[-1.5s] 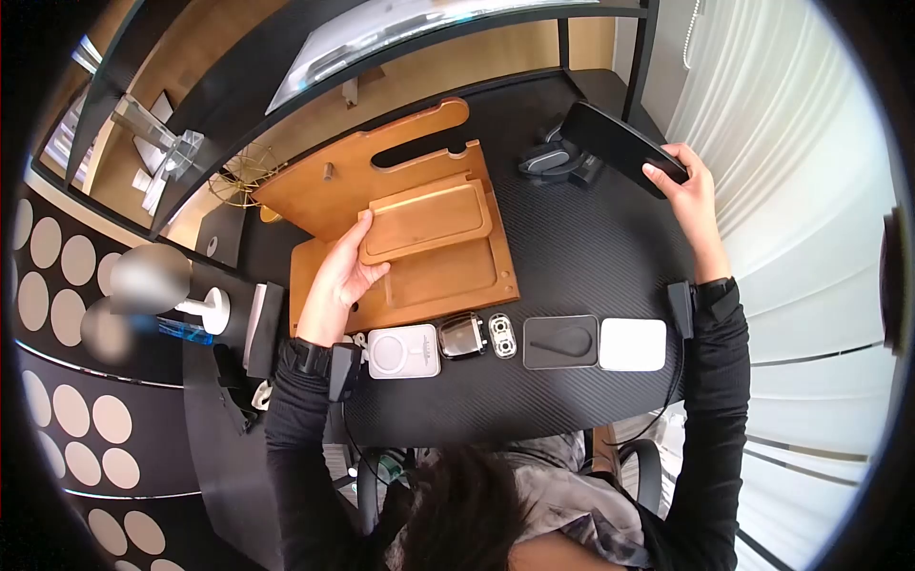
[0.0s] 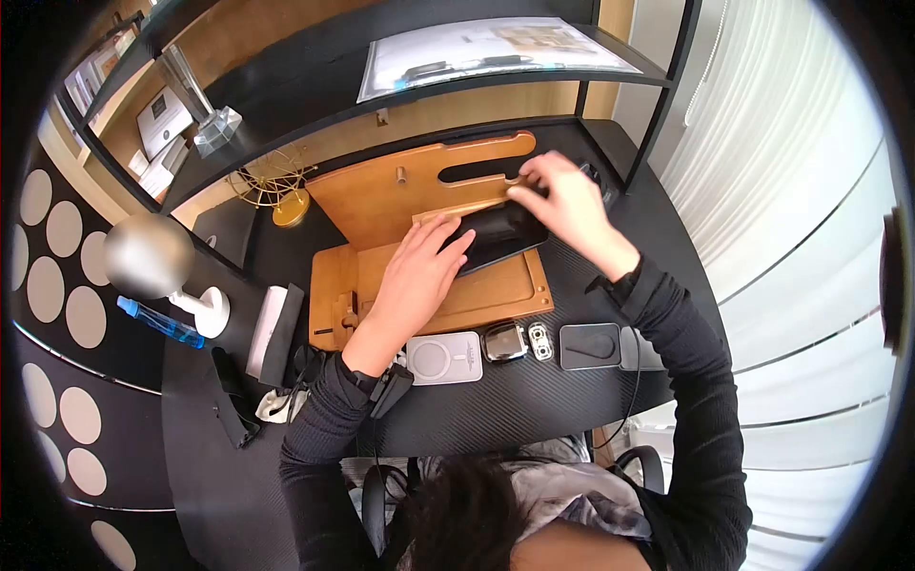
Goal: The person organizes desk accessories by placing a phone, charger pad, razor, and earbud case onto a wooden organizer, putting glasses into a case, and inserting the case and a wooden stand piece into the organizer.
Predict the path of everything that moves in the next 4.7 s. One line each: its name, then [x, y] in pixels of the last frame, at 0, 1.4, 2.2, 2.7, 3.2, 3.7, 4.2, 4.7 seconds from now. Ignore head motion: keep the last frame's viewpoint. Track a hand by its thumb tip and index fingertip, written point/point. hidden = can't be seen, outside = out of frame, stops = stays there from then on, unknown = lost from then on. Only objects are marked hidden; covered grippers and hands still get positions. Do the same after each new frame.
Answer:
silver tin lid: [642, 350] [642, 350] [581, 340] [572, 327] [495, 270] [488, 260] stops
shallow tin with dark insert: [589, 345] [589, 345] [583, 348] [576, 335] [498, 275] hidden hidden hidden
small silver razor head: [540, 341] [540, 341] [540, 341] [540, 341] [540, 341] [538, 336] [526, 319] [506, 331]
left hand: [463, 263]/[470, 232] [457, 391]/[476, 349] [434, 379]/[449, 345] [438, 377]/[454, 347] [441, 380]/[455, 349] [462, 386]/[470, 350] [509, 377]/[503, 328] [501, 362]/[478, 312]
right hand: [514, 191]/[530, 179] [578, 212]/[573, 190] [595, 372]/[571, 334] [585, 360]/[567, 322] [520, 304]/[520, 293] [531, 342]/[529, 311] [525, 325]/[541, 304] [503, 333]/[519, 324]

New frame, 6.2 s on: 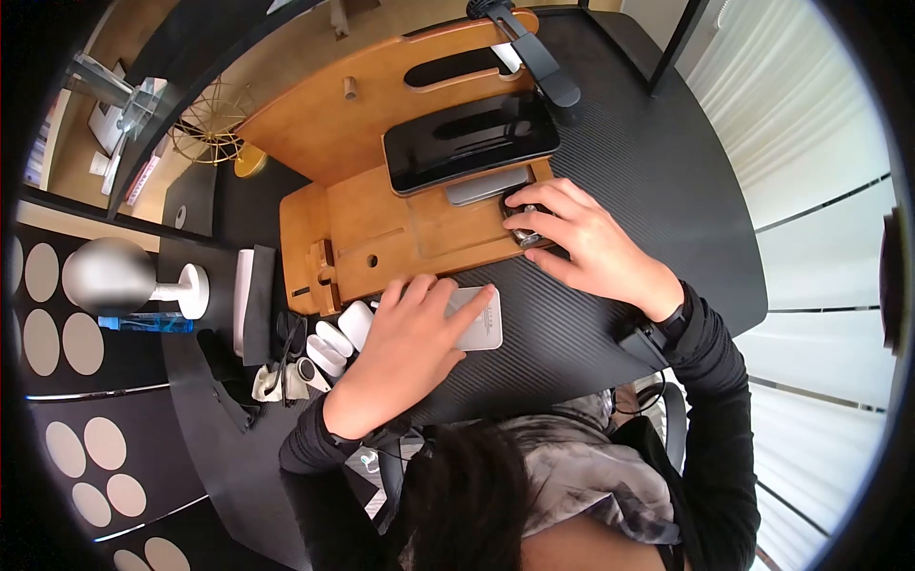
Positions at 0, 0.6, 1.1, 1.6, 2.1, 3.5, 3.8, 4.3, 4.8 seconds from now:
white magnetic charger pad: [463, 320] [459, 222] stops
white square earbud case: [356, 323] [356, 323] [356, 323] [365, 328] [446, 320] stops
white earbud: [384, 299] [384, 299] [384, 299] [421, 294] [463, 289] [473, 274] [454, 321] stops
white earbud: [390, 315] [390, 315] [390, 315] hidden hidden [491, 268] [476, 284] stops
left hand: [452, 351]/[490, 287] [443, 260]/[456, 232] [350, 289]/[353, 259] [372, 353]/[358, 308] [461, 351]/[459, 309] [465, 355]/[445, 282] stops
right hand: [534, 253]/[516, 226] [539, 258]/[518, 226] [534, 244]/[509, 225] [414, 331]/[389, 318] [487, 298]/[480, 290] [498, 285]/[465, 258] [494, 326]/[463, 314] [496, 330]/[465, 318] [495, 332]/[467, 325]

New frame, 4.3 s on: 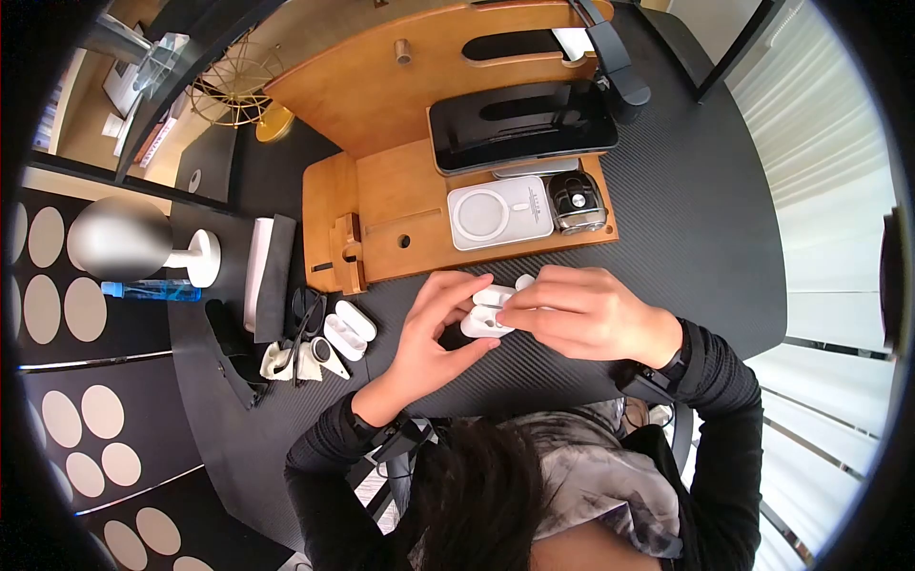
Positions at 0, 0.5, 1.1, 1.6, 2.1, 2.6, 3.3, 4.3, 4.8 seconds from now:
white earbud: [496, 317] [500, 319] [500, 308] [478, 311] [479, 312] [480, 315] hidden hidden hidden
white earbud: [525, 283] [521, 283] [515, 275] [502, 281] [506, 298] [498, 316] [514, 372] hidden hidden
left hand: [491, 345]/[487, 278] [491, 344]/[488, 277] [497, 351]/[498, 289] [486, 338]/[479, 277] [485, 337]/[478, 273] [487, 342]/[484, 279] [492, 355]/[503, 288] [495, 348]/[493, 282] [501, 360]/[488, 273]
right hand: [536, 328]/[509, 315] [535, 330]/[510, 322] [531, 332]/[504, 321] [520, 332]/[490, 313] [534, 311]/[510, 293] [521, 334]/[511, 317] [516, 353]/[481, 353] [515, 325]/[504, 312] [510, 337]/[492, 309]

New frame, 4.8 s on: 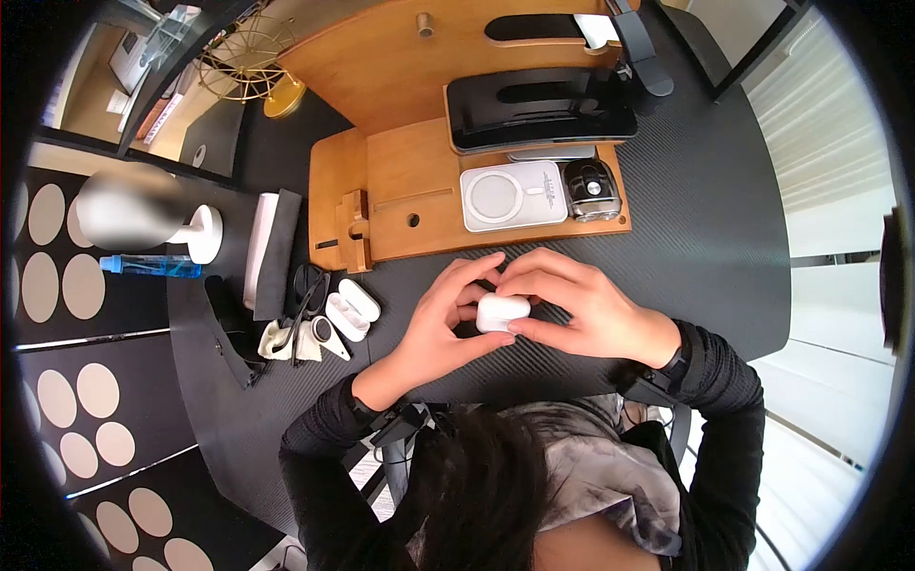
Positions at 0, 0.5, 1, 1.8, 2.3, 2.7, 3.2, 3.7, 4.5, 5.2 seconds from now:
white square earbud case: [502, 313] [511, 301] [503, 313] [506, 318] [517, 283] [476, 197] [475, 170] [492, 157] stops
white oval earbud case: [352, 310] [352, 310] [364, 316] [438, 161] [471, 153] stops
black sunglasses: [309, 291] [309, 291] [309, 291] [309, 291] [309, 291] [309, 291] [303, 299] [317, 263] [338, 342] [351, 326]
beige cleaning cloth: [287, 341] [287, 341] [287, 341] [287, 341] [287, 341] [287, 341] [287, 341] [293, 336] [303, 384] [303, 384]
left hand: [507, 346]/[500, 256] [352, 344]/[365, 272] [356, 329]/[365, 289] [444, 162]/[429, 134] [445, 178]/[435, 140] [292, 317]/[279, 286] [298, 335]/[286, 308] [288, 304]/[284, 279] [334, 311]/[330, 264] [233, 343]/[203, 330]
right hand: [519, 323]/[503, 293] [525, 304]/[511, 278] [521, 309]/[512, 286] [522, 344]/[490, 300] [528, 317]/[513, 262] [498, 227]/[497, 195] [505, 205]/[488, 189] [452, 251]/[405, 213] [356, 329]/[340, 321] [381, 326]/[369, 320]

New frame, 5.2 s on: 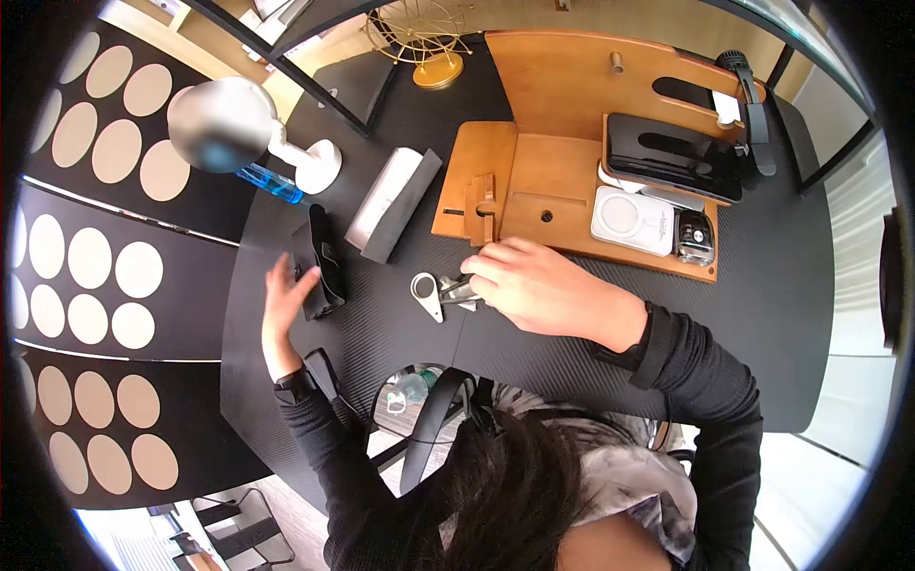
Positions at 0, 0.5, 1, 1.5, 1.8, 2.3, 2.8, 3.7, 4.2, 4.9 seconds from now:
black sunglasses: [465, 288] [370, 363] [512, 180] [490, 309] [483, 308] [537, 102] [519, 102] hidden hidden hidden
beige cleaning cloth: [460, 295] [460, 295] [460, 295] [469, 272] [477, 276] [509, 76] [591, 87] [487, 144] [479, 153] hidden
black leather glasses case: [317, 263] [334, 196] [460, 173] [455, 154] [425, 122] [413, 100] [458, 155] [406, 195] [419, 194] [436, 381]
left hand: [312, 275]/[283, 252] [369, 246]/[271, 189] [470, 224]/[445, 154] [414, 179]/[402, 155] [376, 171]/[373, 151] [410, 204]/[402, 145] [496, 254]/[471, 188] [436, 218]/[431, 191] [436, 214]/[445, 187] [456, 391]/[507, 404]
right hand: [497, 296]/[489, 288] [381, 382]/[395, 355] [506, 179]/[522, 163] [485, 304]/[480, 282] [490, 309]/[486, 291] [541, 120]/[562, 90] [540, 136]/[553, 109] [495, 239]/[483, 153] [505, 249]/[482, 174] [499, 281]/[486, 261]

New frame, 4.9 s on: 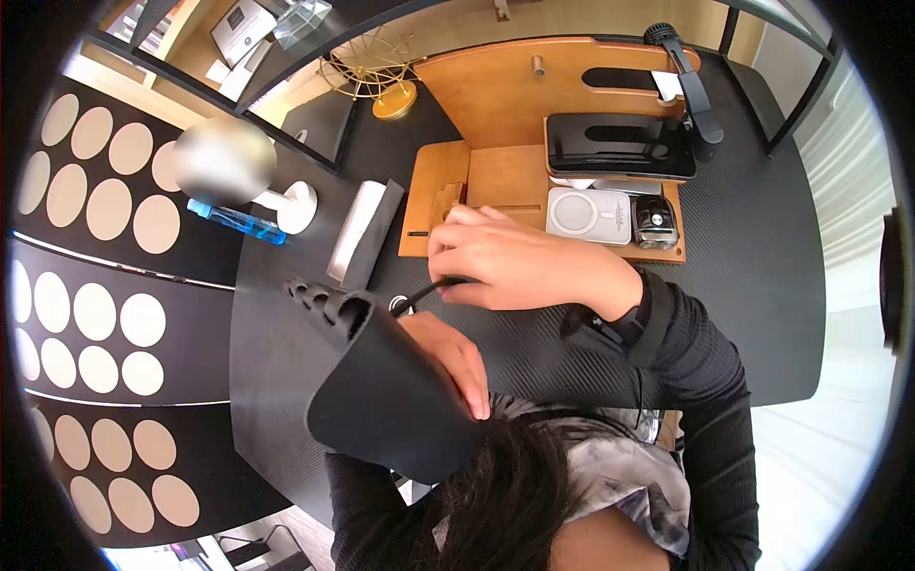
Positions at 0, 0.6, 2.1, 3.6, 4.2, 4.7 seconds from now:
black leather glasses case: [386, 388] [401, 214] [451, 210] [489, 131] [487, 128] [480, 133]
small wooden stand piece: [449, 198] hidden hidden [425, 220] [425, 224] [431, 229]
small thin black tool: [426, 293] [459, 253] hidden hidden hidden hidden
left hand: [410, 397]/[461, 407] [399, 260]/[390, 213] [420, 272]/[393, 192] [411, 249]/[427, 213] [414, 230]/[420, 217] [411, 238]/[419, 221]
right hand: [452, 295]/[441, 278] [480, 256]/[461, 230] [470, 205]/[453, 132] [488, 135]/[461, 106] [493, 132]/[463, 103] [486, 137]/[453, 108]

